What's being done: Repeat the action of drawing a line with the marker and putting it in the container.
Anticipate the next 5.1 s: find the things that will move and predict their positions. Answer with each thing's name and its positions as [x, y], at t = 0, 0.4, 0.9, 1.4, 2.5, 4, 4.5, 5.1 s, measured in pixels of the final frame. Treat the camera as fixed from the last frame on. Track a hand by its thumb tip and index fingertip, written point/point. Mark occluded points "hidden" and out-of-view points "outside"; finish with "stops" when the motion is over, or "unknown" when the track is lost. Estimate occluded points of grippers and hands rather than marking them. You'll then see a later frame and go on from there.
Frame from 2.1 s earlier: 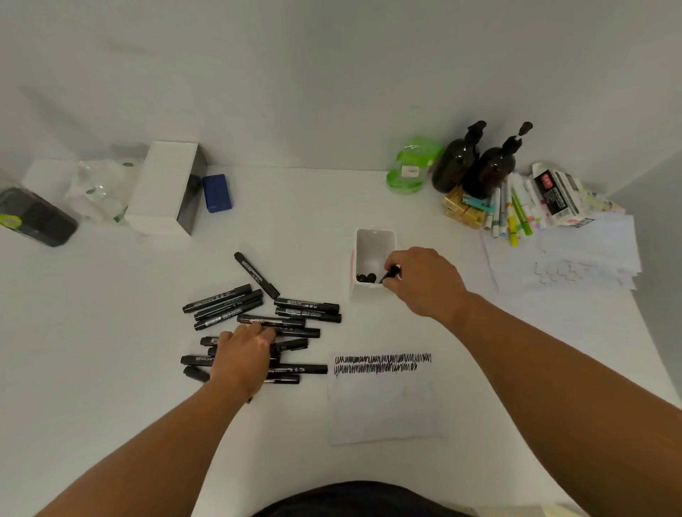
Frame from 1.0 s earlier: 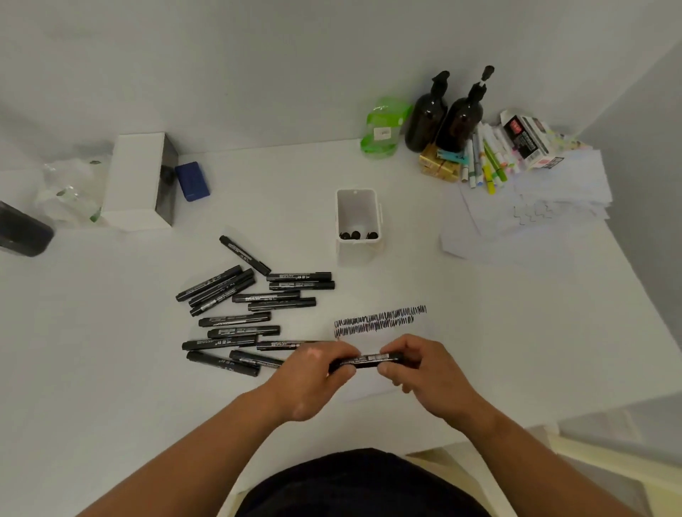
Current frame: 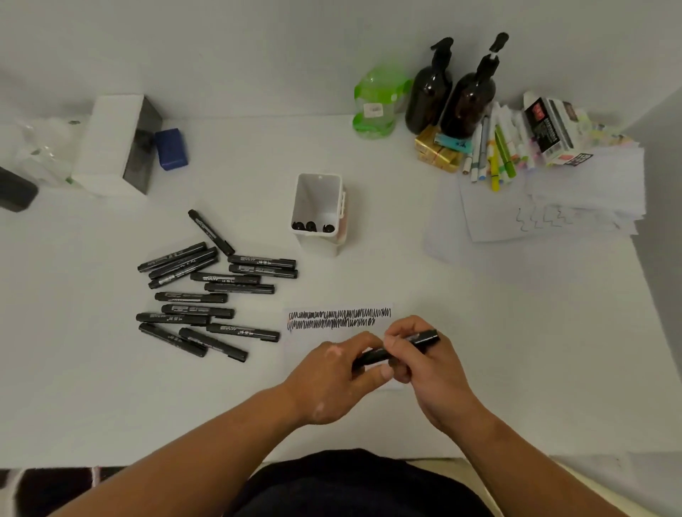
black marker: [394, 349] [423, 314] [408, 325] [408, 328] [358, 342] [303, 345] [280, 323] [307, 186]
left hand: [390, 366]/[385, 353] [355, 346]/[346, 307] [353, 351]/[344, 310] [353, 352]/[343, 310] [293, 368]/[297, 354] [293, 334]/[282, 335] [293, 332]/[300, 324] [246, 348]/[249, 343]
right hand: [388, 339]/[389, 341] [403, 314]/[403, 309] [388, 321]/[388, 318] [392, 325]/[390, 322] [359, 334]/[356, 337] [301, 349]/[309, 338] [283, 334]/[287, 315] [309, 172]/[314, 169]

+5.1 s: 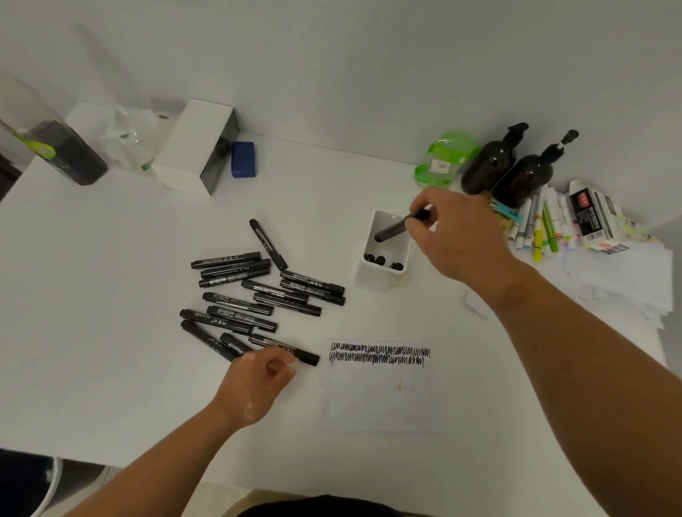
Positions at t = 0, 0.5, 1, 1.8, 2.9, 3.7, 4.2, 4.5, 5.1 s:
black marker: [402, 226] [369, 253] stops
black marker: [285, 350] [285, 350] [295, 353] [376, 387] [474, 380] [457, 366] [460, 368] [461, 370] [473, 380]
left hand: [291, 367]/[294, 362] [274, 373]/[278, 368] [293, 354]/[302, 339] [361, 397]/[362, 381] [398, 401]/[393, 377] [390, 387]/[390, 345] stops
right hand: [407, 215]/[410, 212] [383, 248]/[378, 257] [395, 323]/[388, 318] [394, 400]/[393, 389] [455, 366]/[458, 372] [439, 365]/[442, 361] [443, 367]/[446, 364] [444, 368]/[448, 368] [454, 375]/[458, 375]

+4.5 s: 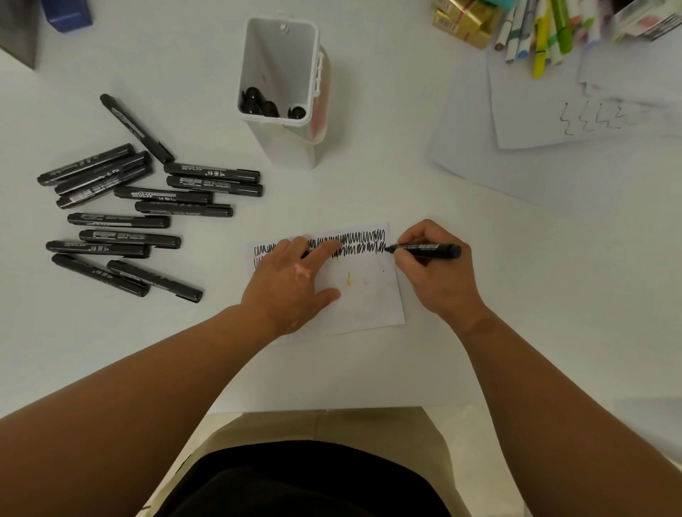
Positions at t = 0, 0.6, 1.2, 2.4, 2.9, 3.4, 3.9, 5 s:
black marker: [423, 250] [436, 261] [355, 283] [169, 355] [142, 294] outside [264, 84] [266, 93]
black marker: [155, 281] [155, 281] [155, 281] [155, 281] [155, 281] [155, 281] [155, 281] [221, 278]
left hand: [336, 288]/[332, 238] [337, 286]/[332, 233] [239, 311]/[238, 284] [146, 271]/[113, 340] [165, 276]/[167, 260] [196, 249]/[204, 245] [163, 273]/[167, 269] [200, 292]/[199, 269]
right hand: [401, 252]/[404, 251] [409, 259]/[415, 257] [360, 266]/[354, 278] [191, 340]/[152, 360] [217, 286]/[216, 276] outside [276, 85]/[279, 103] [246, 314]/[251, 268]

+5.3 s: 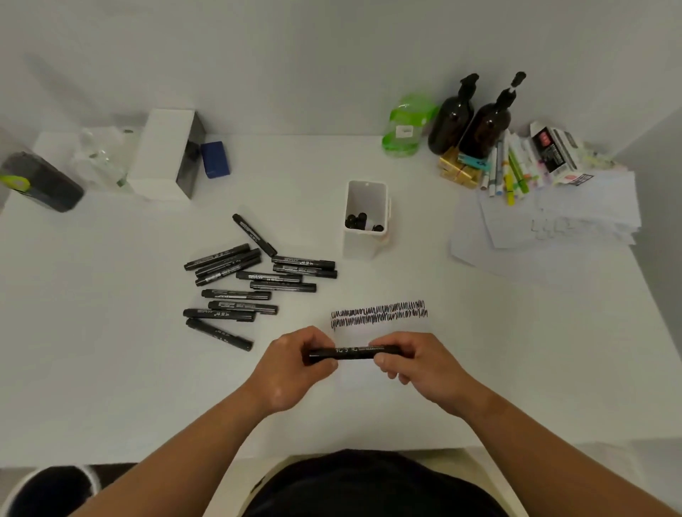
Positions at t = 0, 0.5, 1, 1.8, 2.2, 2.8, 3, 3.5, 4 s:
black marker: [354, 353] [366, 350] [366, 328] [358, 335] [361, 331] [381, 323] [376, 326] [342, 334] [338, 333]
left hand: [334, 362]/[335, 353] [358, 360]/[355, 364] [333, 353]/[318, 317] [336, 354]/[325, 316] [337, 354]/[326, 316] [299, 345]/[302, 333] [305, 354]/[312, 335] [312, 355]/[318, 341] [298, 296]/[306, 335]
right hand: [377, 358]/[369, 350] [348, 350]/[355, 357] [357, 325]/[353, 322] [345, 338]/[344, 331] [348, 334]/[348, 329] [380, 323]/[374, 319] [383, 319]/[378, 323] [356, 325]/[348, 327] [335, 329]/[340, 327]

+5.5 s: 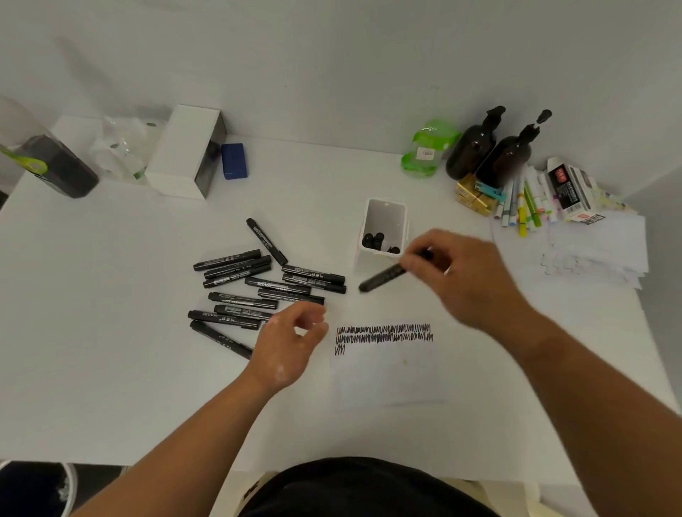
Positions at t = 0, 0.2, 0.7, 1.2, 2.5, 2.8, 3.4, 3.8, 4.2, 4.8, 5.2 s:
black marker: [394, 272] [419, 215] [386, 234] hidden [388, 245] stops
black marker: [223, 340] [223, 340] [223, 340] [227, 339] [360, 376] [376, 364] [391, 358] [381, 352] stops
left hand: [323, 323]/[326, 313] [311, 325]/[314, 319] [281, 333]/[284, 327] [230, 343]/[237, 332] [345, 381]/[351, 376] [368, 372]/[368, 370] [363, 386]/[348, 349] [340, 368]/[333, 333] stops
right hand: [402, 260]/[405, 262] [423, 202]/[426, 202] [384, 236]/[386, 238] [384, 233]/[384, 230] [367, 387]/[362, 374] [359, 359]/[366, 367] [384, 350]/[384, 348] [360, 352]/[365, 350] [355, 351]/[358, 344] [358, 351]/[359, 345] [359, 355]/[359, 349]

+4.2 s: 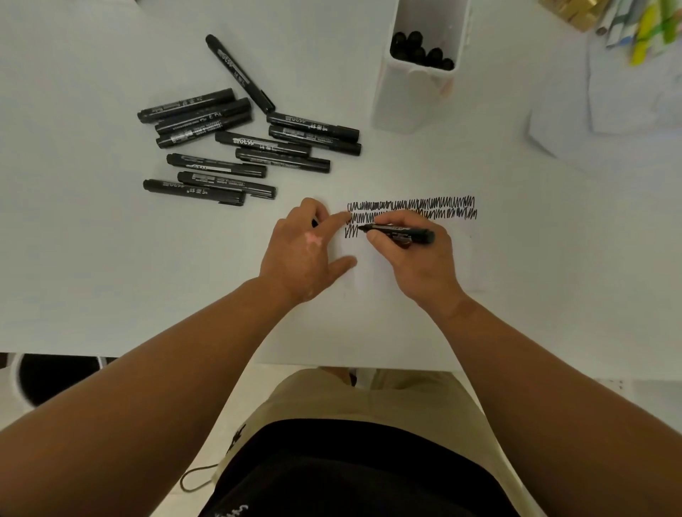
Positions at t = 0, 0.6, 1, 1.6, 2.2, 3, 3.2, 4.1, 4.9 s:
black marker: [397, 231] [402, 231] [402, 236] [430, 224] [412, 221] [407, 208] [414, 204] [386, 158] outside
left hand: [352, 260]/[342, 214] [352, 261]/[341, 213] [352, 261]/[343, 213] [305, 247]/[324, 208] [332, 258]/[334, 227] [354, 164]/[324, 217] [359, 162]/[324, 213] [385, 194]/[399, 167] [316, 201]/[319, 196]
right hand: [373, 232]/[377, 223] [377, 232]/[379, 225] [379, 237]/[379, 230] [398, 226]/[411, 221] [402, 213]/[399, 215] [376, 216]/[388, 205] [384, 216]/[397, 206] [416, 168]/[413, 132] outside

